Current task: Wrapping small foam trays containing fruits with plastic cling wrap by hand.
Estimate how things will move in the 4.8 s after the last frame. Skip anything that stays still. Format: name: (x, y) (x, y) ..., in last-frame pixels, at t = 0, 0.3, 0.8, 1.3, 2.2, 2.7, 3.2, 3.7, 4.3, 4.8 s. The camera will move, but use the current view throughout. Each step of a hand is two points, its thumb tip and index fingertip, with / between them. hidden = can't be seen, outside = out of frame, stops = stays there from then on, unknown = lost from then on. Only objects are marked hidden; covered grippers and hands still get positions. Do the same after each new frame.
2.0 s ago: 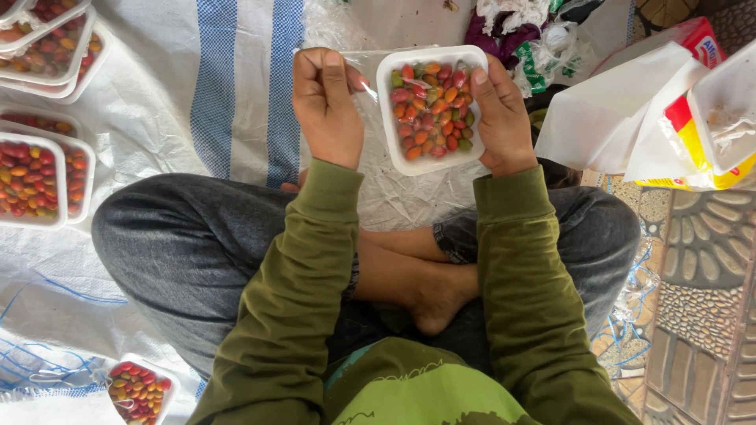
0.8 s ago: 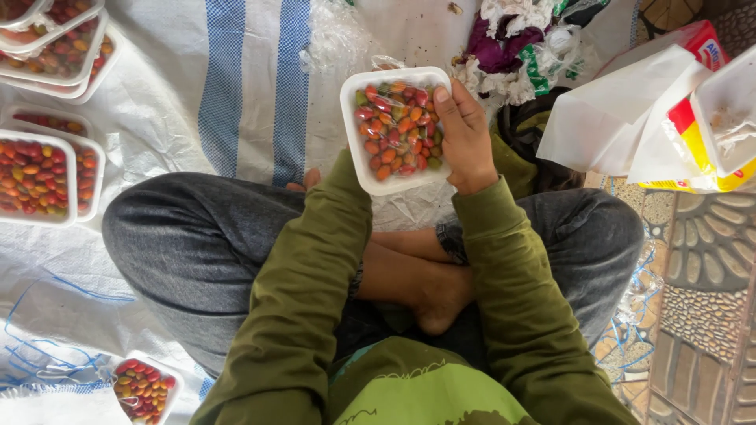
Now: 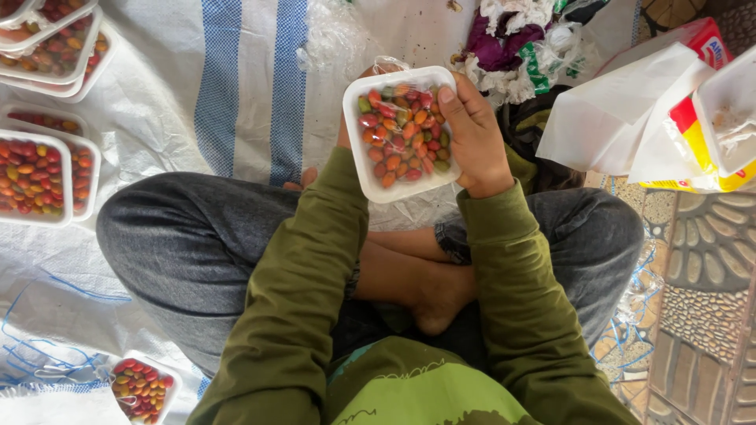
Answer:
white foam tray of small fruits: (404, 133) (414, 128) (404, 143) (410, 136) (413, 143) (411, 143) (388, 96) (386, 91) (411, 110) (393, 91)
piece of clear cling wrap: (404, 128) (413, 123) (401, 129) (410, 136) (413, 143) (411, 143) (394, 99) (391, 94) (411, 110) (393, 91)
left hand: (386, 82)/(401, 69) (352, 51)/(405, 48) (369, 50)/(373, 52) (385, 101)/(395, 100) (401, 84)/(393, 112) (393, 94)/(402, 97) (342, 53)/(359, 54) (338, 48)/(359, 56) (376, 63)/(391, 71) (345, 54)/(363, 64)
right hand: (443, 94)/(426, 78) (456, 87)/(439, 73) (439, 100)/(423, 88) (453, 98)/(439, 80) (442, 100)/(426, 92) (476, 79)/(438, 71) (459, 113)/(435, 81) (454, 105)/(449, 102) (441, 104)/(433, 83) (488, 77)/(448, 73)

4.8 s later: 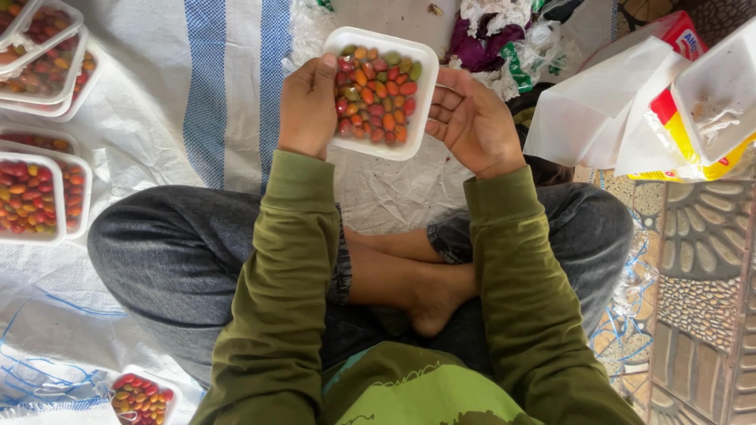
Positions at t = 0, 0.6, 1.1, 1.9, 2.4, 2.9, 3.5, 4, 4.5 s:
white foam tray of small fruits: (377, 94) (426, 96) (446, 88) (418, 110) (400, 130) (416, 118) (415, 114) (408, 116) (422, 102)
piece of clear cling wrap: (377, 94) (426, 96) (446, 88) (418, 110) (400, 130) (411, 117) (415, 114) (408, 116) (422, 102)
left hand: (328, 60)/(345, 69) (379, 87)/(397, 96) (424, 126)/(435, 107) (414, 124)/(420, 109) (394, 101)/(406, 86) (347, 90)/(365, 69) (366, 85)/(377, 86) (386, 91)/(384, 82) (330, 60)/(395, 64)
right hand: (468, 76)/(430, 74) (481, 71)/(458, 72) (498, 69)/(473, 67) (466, 81)/(441, 85) (447, 85)/(423, 78) (464, 80)/(442, 78) (467, 77)/(440, 70) (459, 84)/(434, 81) (480, 71)/(455, 79)

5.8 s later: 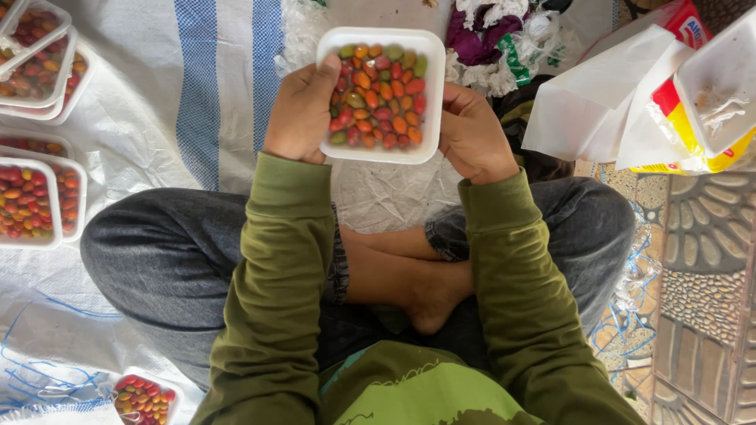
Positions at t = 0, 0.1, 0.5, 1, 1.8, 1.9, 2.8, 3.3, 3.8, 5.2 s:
white foam tray of small fruits: (378, 96) (385, 99) (399, 105) (425, 186) (456, 204) (451, 203) (452, 197) (447, 158) (452, 92) (373, 51)
piece of clear cling wrap: (378, 96) (385, 99) (399, 105) (425, 186) (456, 204) (451, 203) (447, 193) (438, 151) (447, 92) (373, 51)
left hand: (330, 60)/(354, 80) (337, 64)/(359, 79) (362, 72)/(374, 74) (406, 142)/(426, 136) (365, 82)/(371, 83) (409, 123)/(421, 105) (398, 135)/(394, 140) (383, 98)/(387, 102) (397, 107)/(404, 88) (308, 49)/(344, 45)
right hand: (422, 112)/(413, 91) (423, 110)/(414, 88) (472, 72)/(418, 67) (452, 124)/(436, 161) (475, 147)/(460, 173) (468, 149)/(451, 176) (455, 151)/(456, 177) (467, 107)/(440, 103) (504, 65)/(476, 61) (483, 61)/(439, 60)

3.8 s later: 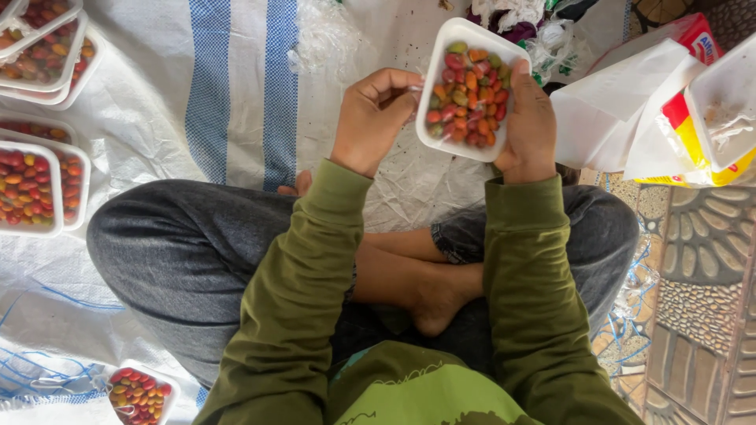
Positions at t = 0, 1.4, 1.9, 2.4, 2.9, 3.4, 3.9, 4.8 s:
white foam tray of small fruits: (471, 91) (392, 46) hidden hidden hidden hidden hidden hidden
piece of clear cling wrap: (468, 91) (393, 45) hidden hidden hidden hidden hidden hidden
white woven tarp with blue stripes: (196, 159) (196, 159) (196, 159) (196, 159) (196, 159) (196, 159) (196, 159) (158, 306)
left hand: (416, 103)/(425, 84) (330, 39)/(365, 37) unknown
right hand: (528, 67)/(498, 61) (507, 61)/(461, 58) (480, 63)/(460, 62) (470, 67)/(455, 62) (459, 73)/(441, 69) (445, 84)/(431, 81) (425, 83)/(414, 84) (420, 100)/(414, 96)

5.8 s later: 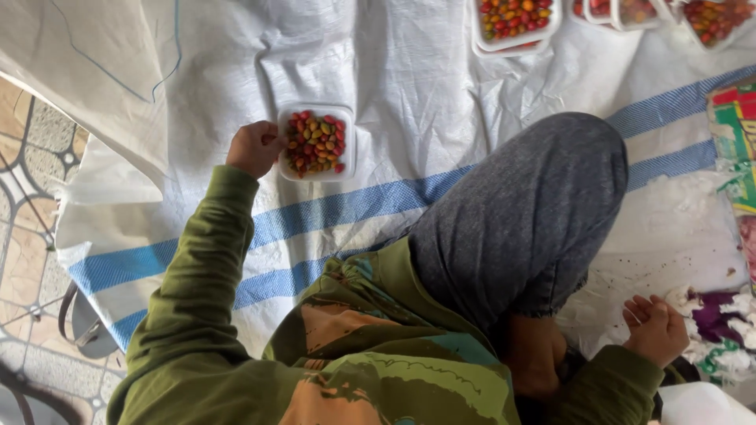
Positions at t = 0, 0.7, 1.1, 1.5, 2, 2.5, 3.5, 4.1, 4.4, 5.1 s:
white foam tray of small fruits: (317, 142) (370, 109) (586, 116) outside outside (699, 308) outside stops
piece of clear cling wrap: (686, 211) (686, 211) (686, 211) (686, 211) (686, 211) (687, 197) (732, 311) (729, 267) (693, 308) (733, 315)
left hand: (282, 143)/(281, 133) (322, 105)/(326, 94) (505, 82)/(501, 83) (705, 223)/(701, 217) (716, 223)/(719, 219) (684, 217)/(679, 214) outside outside outside outside
right hand: (662, 305)/(657, 296) (666, 311)/(663, 301) (673, 316)/(667, 305) (736, 348)/(704, 311) (727, 351)/(733, 335) (677, 326)/(680, 310) outside outside (744, 353)/outside outside

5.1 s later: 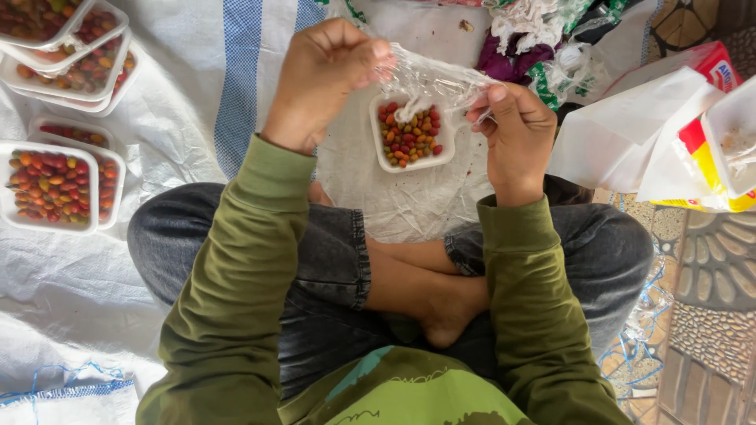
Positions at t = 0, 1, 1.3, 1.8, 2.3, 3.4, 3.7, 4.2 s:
piece of clear cling wrap: (432, 85) (418, 103) (394, 104) (413, 137) (450, 109) (397, 117) (400, 115) (400, 130)
left hand: (388, 50)/(378, 55) (346, 34)/(345, 45) (352, 28)/(352, 32) (440, 113)/(443, 112) (412, 126)/(413, 110) (351, 57)/(361, 75) (346, 84)/(355, 97) (366, 107)/(368, 123)
right hand: (499, 90)/(488, 93) (514, 91)/(502, 97) (478, 120)/(471, 126) (449, 127)/(438, 95) (512, 86)/(509, 86) (450, 100)/(439, 128) (461, 84)/(450, 108) (446, 110)/(442, 130)

